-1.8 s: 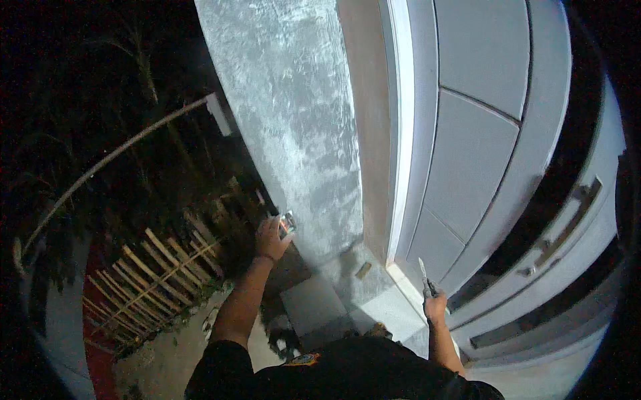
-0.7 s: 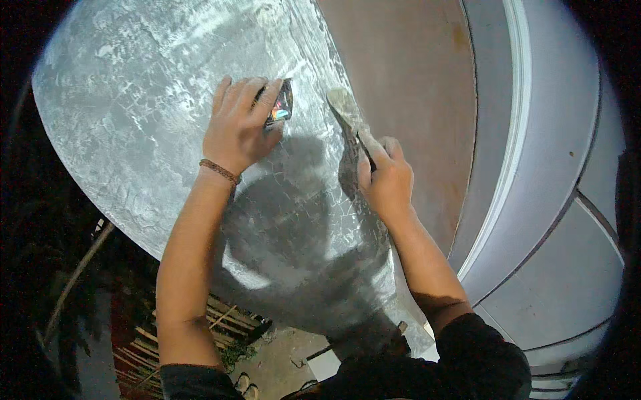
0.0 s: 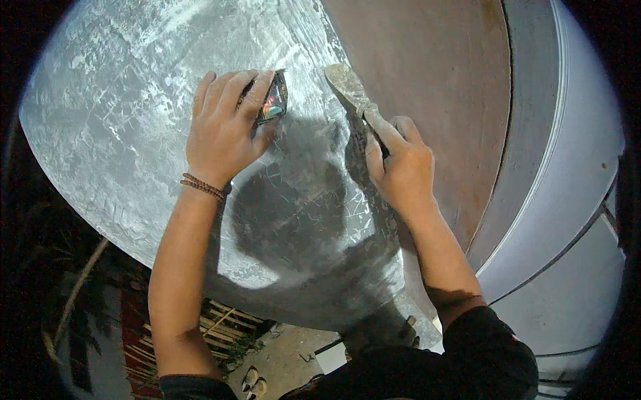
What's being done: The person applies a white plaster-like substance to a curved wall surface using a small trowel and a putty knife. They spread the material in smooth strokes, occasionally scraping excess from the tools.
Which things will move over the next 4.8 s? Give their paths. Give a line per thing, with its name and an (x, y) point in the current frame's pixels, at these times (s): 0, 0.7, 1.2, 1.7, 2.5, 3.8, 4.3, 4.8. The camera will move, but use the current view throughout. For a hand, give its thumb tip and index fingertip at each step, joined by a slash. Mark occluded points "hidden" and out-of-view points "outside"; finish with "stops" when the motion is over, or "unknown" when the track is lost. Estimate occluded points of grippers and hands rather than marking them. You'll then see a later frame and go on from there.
metal putty knife with black handle: (363, 106) (363, 109) (367, 121) (362, 102) (369, 140) (370, 135) (364, 120) (368, 137)
right hand: (375, 150)/(372, 120) (374, 152)/(371, 122) (375, 147)/(373, 120) (374, 141)/(370, 114) (376, 167)/(383, 150) (378, 162)/(378, 138) stops

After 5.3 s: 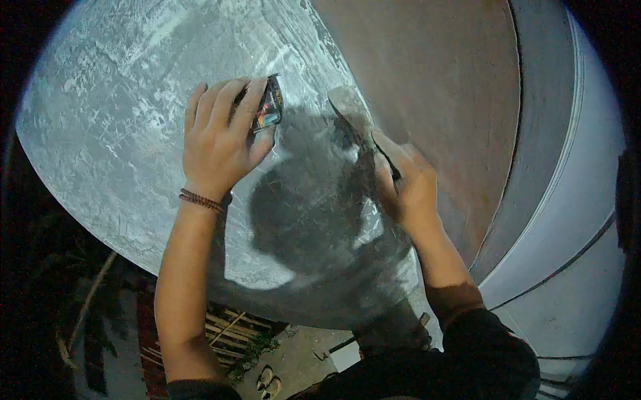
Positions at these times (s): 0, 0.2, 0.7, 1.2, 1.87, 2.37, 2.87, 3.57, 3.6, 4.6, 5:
metal putty knife with black handle: (367, 132) (368, 130) (365, 137) (327, 47) (313, 25) outside outside outside outside outside (324, 52)
small shiny packet with sandpaper piece: (264, 105) (265, 104) (267, 105) (269, 105) (270, 103) (273, 103) stops
left hand: (262, 124)/(262, 80) (261, 122)/(262, 80) (265, 124)/(263, 80) (265, 128)/(266, 80) (269, 129)/(270, 81) (270, 126)/(268, 82) (271, 125)/(270, 82) (277, 129)/(275, 85) (278, 130)/(277, 87) (279, 124)/(275, 83) (275, 125)/(274, 83)
right hand: (382, 163)/(377, 135) (379, 162)/(375, 133) (377, 162)/(373, 137) (340, 80)/(337, 49) (328, 56)/(324, 30) (310, 19)/(309, 2) outside outside outside outside (329, 73)/(331, 55)

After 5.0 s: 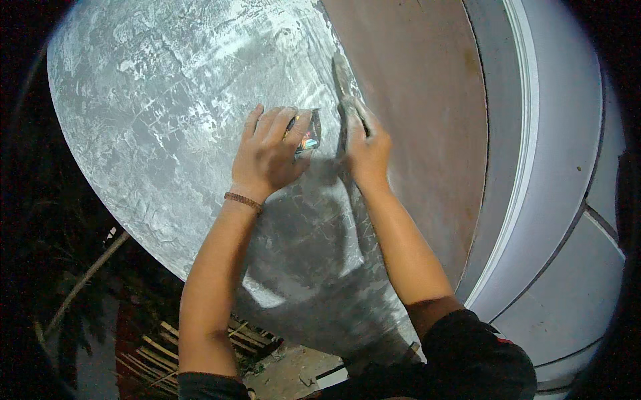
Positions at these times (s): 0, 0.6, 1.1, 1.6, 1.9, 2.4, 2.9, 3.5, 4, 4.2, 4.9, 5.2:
metal putty knife with black handle: (349, 93) (350, 81) (351, 82) (351, 86) (348, 78) (340, 55) (349, 75) (383, 178) (372, 139) (374, 151) (372, 151) (368, 141)
right hand: (352, 111)/(353, 96) (359, 102)/(358, 82) (365, 105)/(359, 85) (363, 106)/(359, 88) (358, 92)/(356, 76) (350, 85)/(347, 66) (358, 84)/(355, 66) (387, 195)/(387, 175) (385, 168)/(383, 146) (385, 169)/(383, 147) (379, 161)/(378, 138) (377, 155)/(375, 137)

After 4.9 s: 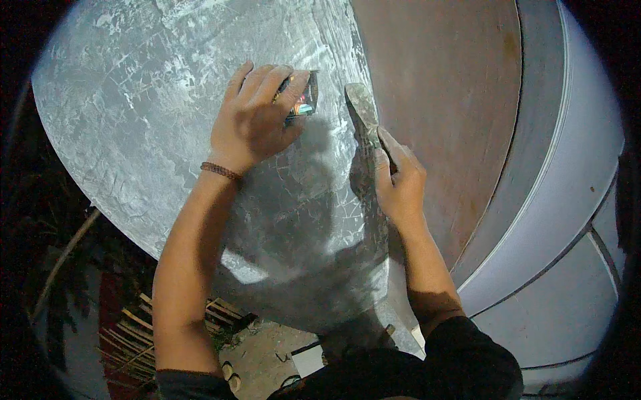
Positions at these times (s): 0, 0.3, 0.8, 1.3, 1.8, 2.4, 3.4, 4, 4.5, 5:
metal putty knife with black handle: (372, 126) (368, 115) (364, 96) (365, 100) (362, 75) (369, 136) (361, 170) (379, 165) (378, 180) (379, 183)
right hand: (379, 137)/(380, 113) (377, 131)/(377, 111) (376, 130)/(376, 105) (372, 119)/(374, 100) (375, 108)/(376, 87) (376, 158)/(378, 136) (370, 190)/(370, 165) (383, 201)/(388, 180) (381, 205)/(384, 181) (382, 200)/(386, 177)

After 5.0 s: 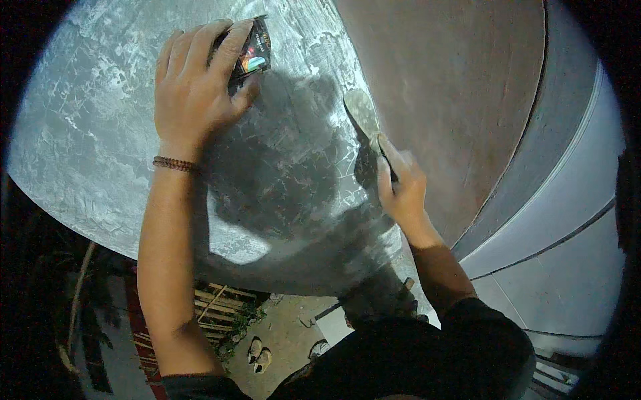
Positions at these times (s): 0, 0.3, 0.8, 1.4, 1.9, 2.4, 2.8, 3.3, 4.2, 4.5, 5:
metal putty knife with black handle: (373, 134) (370, 129) (365, 90) (358, 75) (363, 102) (378, 201) (441, 248) (409, 243) (352, 228) (340, 232) (327, 236)
small shiny packet with sandpaper piece: (251, 50) (252, 50) (252, 50) (251, 50) (252, 49) (269, 58) (105, 115) (315, 205) (321, 250) (318, 251) (311, 263)
left hand: (247, 71)/(249, 23) (248, 71)/(249, 22) (253, 68)/(252, 20) (247, 73)/(249, 23) (245, 73)/(252, 27) (268, 85)/(258, 37) (127, 124)/(87, 110) (309, 217)/(315, 195) (315, 242)/(321, 216) (308, 245)/(325, 222) (304, 250)/(323, 227)
right hand: (379, 153)/(380, 127) (378, 146)/(378, 120) (380, 129)/(377, 100) (370, 115)/(370, 88) (370, 129)/(369, 101) (387, 218)/(385, 201) (442, 264)/(442, 253) (416, 258)/(413, 245) (358, 257)/(362, 237) (338, 256)/(345, 238) (325, 260)/(333, 241)

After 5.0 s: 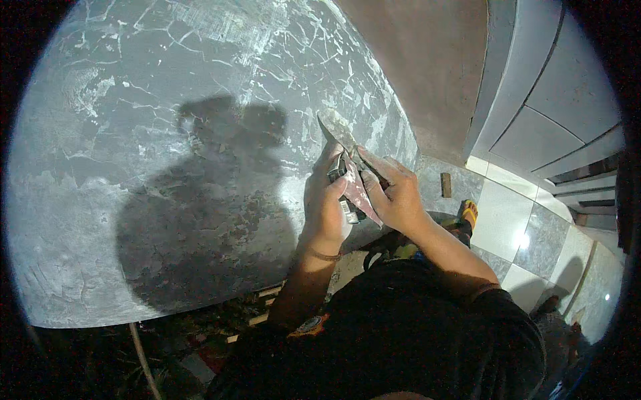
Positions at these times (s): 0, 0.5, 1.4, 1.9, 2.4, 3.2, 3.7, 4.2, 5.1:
metal putty knife with black handle: (352, 148) (347, 135) (345, 169) (342, 151) (340, 140) (334, 136) (342, 168) (338, 170) (337, 183)
small shiny packet with sandpaper piece: (354, 193) (352, 181) (353, 215) (355, 200) (353, 190) (349, 189) (354, 214) (353, 215) (349, 222)
left hand: (337, 179)/(339, 146) (342, 159)/(326, 129) (347, 180)/(328, 147) (339, 180)/(330, 152) (343, 173)/(335, 147) (338, 174)/(324, 139) (337, 180)/(333, 159) (342, 190)/(336, 165) (336, 199)/(334, 172)
right hand: (367, 177)/(362, 149) (364, 167)/(358, 142) (358, 188)/(349, 161) (366, 187)/(359, 158) (361, 178)/(353, 150) (358, 179)/(350, 151) (361, 187)/(349, 160) (360, 196)/(350, 166) (358, 210)/(348, 183)

